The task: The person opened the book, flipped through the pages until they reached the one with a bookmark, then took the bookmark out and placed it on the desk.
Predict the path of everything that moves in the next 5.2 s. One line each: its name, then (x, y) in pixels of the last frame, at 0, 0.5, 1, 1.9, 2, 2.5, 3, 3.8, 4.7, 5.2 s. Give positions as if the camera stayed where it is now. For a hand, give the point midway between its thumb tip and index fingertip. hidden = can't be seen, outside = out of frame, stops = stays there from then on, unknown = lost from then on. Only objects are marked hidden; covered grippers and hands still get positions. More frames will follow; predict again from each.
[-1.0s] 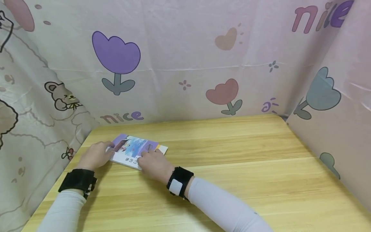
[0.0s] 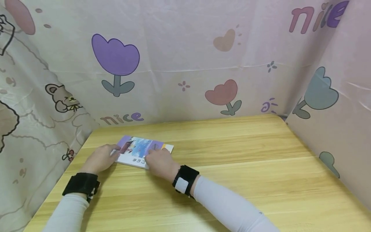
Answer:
purple and white paperback book: (138, 152) (148, 153) (159, 154) (175, 157) (177, 158) (181, 158) (186, 160) (193, 161) (198, 163) (200, 158)
left hand: (114, 152) (124, 154) (136, 158) (151, 166) (153, 167) (160, 171) (168, 178) (186, 197) (185, 188) (185, 181)
right hand: (145, 167) (159, 168) (174, 168) (197, 162) (199, 161) (201, 156) (200, 153) (199, 148) (205, 151) (207, 149)

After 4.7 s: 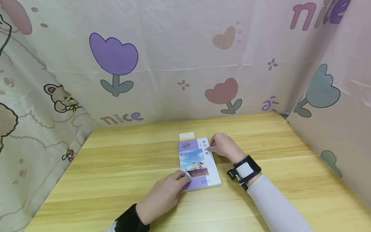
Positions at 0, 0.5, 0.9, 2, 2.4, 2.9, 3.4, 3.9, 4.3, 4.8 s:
purple and white paperback book: (198, 162) (199, 158) (200, 156) (200, 156) (200, 155) (200, 156) (200, 156) (199, 157) (198, 157) (195, 157)
left hand: (184, 189) (185, 181) (187, 180) (190, 175) (189, 172) (186, 163) (184, 157) (183, 154) (180, 153) (172, 154)
right hand: (205, 151) (207, 149) (208, 148) (208, 139) (206, 137) (199, 138) (191, 141) (184, 146) (181, 149) (179, 156)

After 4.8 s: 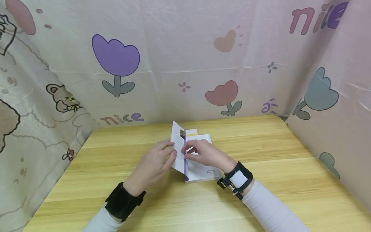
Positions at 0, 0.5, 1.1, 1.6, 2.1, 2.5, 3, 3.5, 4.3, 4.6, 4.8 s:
left hand: (172, 154) (167, 157) (170, 160) (173, 163) stops
right hand: (179, 156) (178, 158) (178, 159) (196, 151) (207, 154) (210, 155) (209, 153) (205, 143) (206, 143) (207, 147) (208, 148)

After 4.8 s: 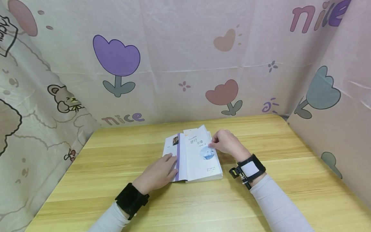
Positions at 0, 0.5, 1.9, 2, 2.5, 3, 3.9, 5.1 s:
left hand: (174, 165) (175, 165) (174, 175) (174, 175) (172, 177) (173, 176) (173, 173) (170, 163)
right hand: (208, 147) (213, 147) (213, 140) (212, 138) (201, 140) (193, 146) (189, 151) (185, 152)

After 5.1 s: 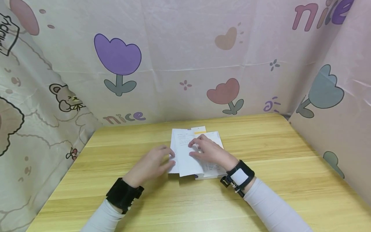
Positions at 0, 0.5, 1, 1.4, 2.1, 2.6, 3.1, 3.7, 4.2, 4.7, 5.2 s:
left hand: (171, 162) (173, 159) (172, 162) (173, 165) (176, 173) stops
right hand: (186, 152) (184, 152) (182, 155) (181, 158) (183, 157) (192, 151) (206, 147) (219, 152) (219, 149) stops

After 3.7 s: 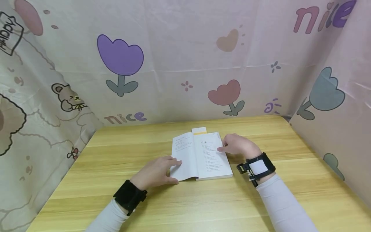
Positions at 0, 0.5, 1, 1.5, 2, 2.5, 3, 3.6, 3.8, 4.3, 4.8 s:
right hand: (219, 153) (220, 150) (219, 149) (219, 150) (219, 150) (219, 149) (219, 142) (212, 143) (211, 144) (206, 146) (201, 145)

